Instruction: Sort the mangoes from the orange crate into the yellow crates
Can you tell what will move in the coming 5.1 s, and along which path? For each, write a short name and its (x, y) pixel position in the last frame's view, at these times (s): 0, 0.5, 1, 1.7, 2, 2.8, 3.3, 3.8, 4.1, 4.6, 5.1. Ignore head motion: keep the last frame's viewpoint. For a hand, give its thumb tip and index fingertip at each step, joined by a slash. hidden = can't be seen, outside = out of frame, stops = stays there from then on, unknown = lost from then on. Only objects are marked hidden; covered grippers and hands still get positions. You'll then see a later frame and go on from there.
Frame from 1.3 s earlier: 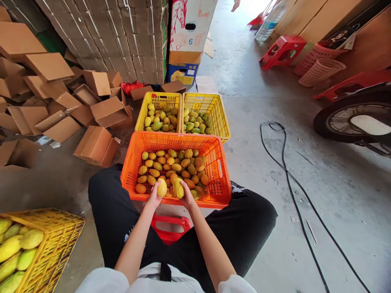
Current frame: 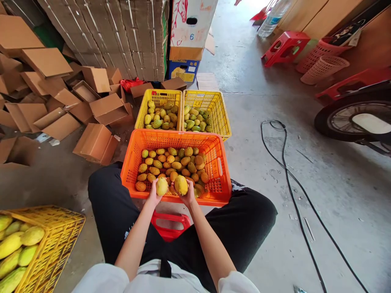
left hand: (158, 177)/(164, 177) (160, 176)/(164, 177) (158, 177)/(161, 177) (164, 179)/(163, 180) (161, 178)/(163, 178) (170, 183)/(164, 181) (162, 178)/(165, 179) (161, 177)/(164, 179) (164, 179)/(162, 180) (159, 178)/(164, 176) (164, 178)/(163, 179)

